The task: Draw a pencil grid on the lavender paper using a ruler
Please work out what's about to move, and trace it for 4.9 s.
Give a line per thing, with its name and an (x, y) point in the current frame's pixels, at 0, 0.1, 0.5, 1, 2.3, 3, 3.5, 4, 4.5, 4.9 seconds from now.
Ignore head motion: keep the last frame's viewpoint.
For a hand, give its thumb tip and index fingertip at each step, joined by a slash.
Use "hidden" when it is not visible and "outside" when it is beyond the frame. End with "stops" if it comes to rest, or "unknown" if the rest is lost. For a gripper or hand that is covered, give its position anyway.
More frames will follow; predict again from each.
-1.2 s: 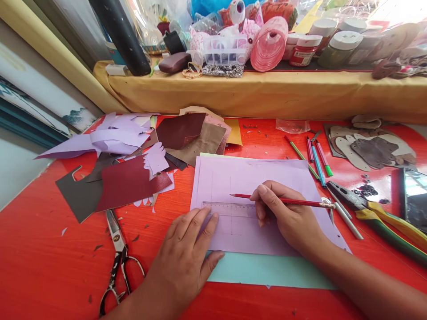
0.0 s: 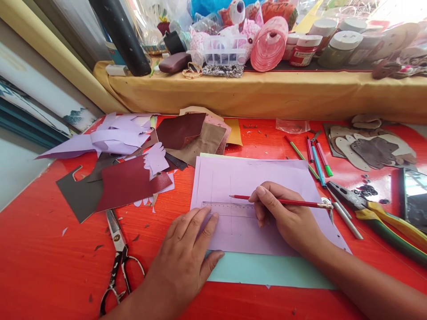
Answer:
red pencil: (279, 201) (279, 201) (280, 202) (279, 202) (280, 202) (279, 203) (281, 199) (280, 202) (282, 201) (265, 201)
right hand: (254, 185)/(251, 205) (254, 184)/(252, 205) (254, 185)/(251, 205) (253, 185)/(251, 205) (254, 186)/(251, 205) (254, 186)/(251, 206) (255, 183)/(251, 202) (254, 185)/(251, 204) (259, 182)/(255, 203) (235, 184)/(237, 207)

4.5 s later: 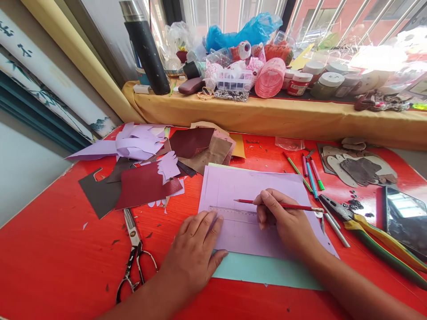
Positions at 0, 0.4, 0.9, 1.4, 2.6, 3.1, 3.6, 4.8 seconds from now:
red pencil: (278, 205) (265, 204) (251, 201) (254, 196) (255, 197) (252, 201) (244, 206) (242, 206)
right hand: (260, 189)/(256, 207) (242, 189)/(241, 209) (231, 188)/(232, 206) (237, 182)/(235, 200) (239, 182)/(237, 200) (234, 186)/(234, 204) (224, 193)/(226, 211) (222, 195)/(225, 211)

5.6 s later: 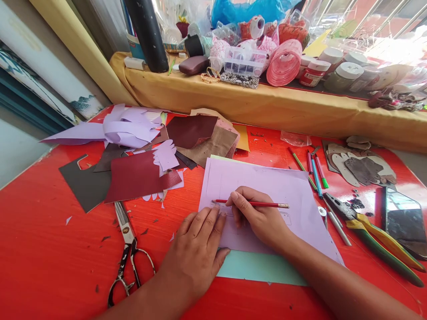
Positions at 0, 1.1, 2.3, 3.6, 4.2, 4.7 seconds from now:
red pencil: (250, 204) (251, 205) (275, 209) (295, 213) stops
left hand: (232, 243)/(225, 214) (232, 241)/(225, 214) (223, 238)/(224, 214) (227, 241)/(225, 214) (227, 241)/(225, 215) (223, 239)/(225, 214)
right hand: (229, 191)/(229, 208) (229, 192)/(234, 213) (250, 195)/(252, 215) (271, 197)/(267, 216) stops

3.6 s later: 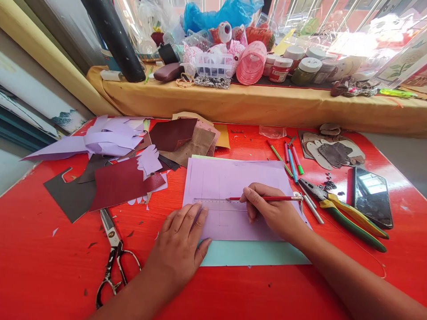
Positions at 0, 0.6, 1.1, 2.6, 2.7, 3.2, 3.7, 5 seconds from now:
red pencil: (264, 198) (265, 198) (265, 198) (268, 198) (268, 197) (276, 189) stops
right hand: (242, 186)/(243, 205) (243, 186)/(245, 205) (244, 185)/(245, 204) (248, 184)/(246, 202) (250, 182)/(247, 200) (260, 175)/(255, 190) (258, 175)/(253, 191) (256, 175)/(252, 192)

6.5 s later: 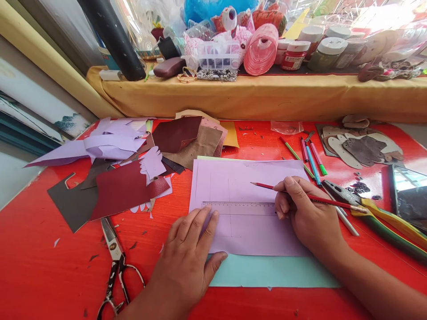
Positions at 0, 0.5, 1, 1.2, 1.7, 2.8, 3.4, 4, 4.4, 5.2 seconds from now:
red pencil: (305, 196) (305, 200) (304, 202) (303, 202) (302, 202) (287, 206) (263, 196) (252, 196) (252, 196) (250, 200)
right hand: (284, 175)/(275, 192) (281, 179)/(272, 197) (278, 181)/(270, 199) (277, 181)/(270, 200) (276, 181)/(269, 200) (256, 185)/(255, 209) (235, 178)/(235, 201) (228, 180)/(230, 202) (228, 181)/(230, 202) (225, 186)/(227, 205)

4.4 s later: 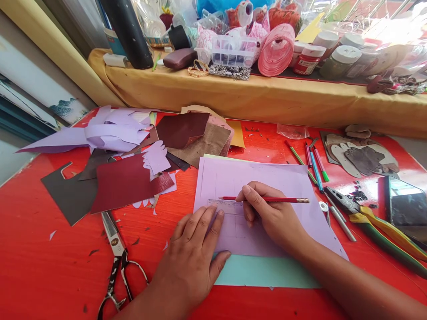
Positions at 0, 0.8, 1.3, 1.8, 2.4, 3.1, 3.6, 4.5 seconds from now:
red pencil: (263, 199) (260, 203) (258, 205) (256, 204) (273, 204) (276, 208) (275, 209) (294, 181)
clear plastic ruler: (248, 210) (247, 210) (247, 210) (246, 210) (248, 210) (249, 211) (249, 210) (251, 235)
left hand: (223, 242)/(223, 214) (227, 244)/(223, 214) (229, 244)/(223, 214) (227, 241)/(223, 213) (229, 244)/(222, 213) (223, 241)/(222, 214) (222, 240)/(222, 214) (221, 247)/(224, 233)
right hand: (240, 183)/(238, 204) (236, 187)/(235, 206) (233, 190)/(232, 209) (232, 192)/(234, 210) (246, 190)/(247, 210) (250, 195)/(249, 214) (249, 197)/(251, 216) (281, 161)/(274, 180)

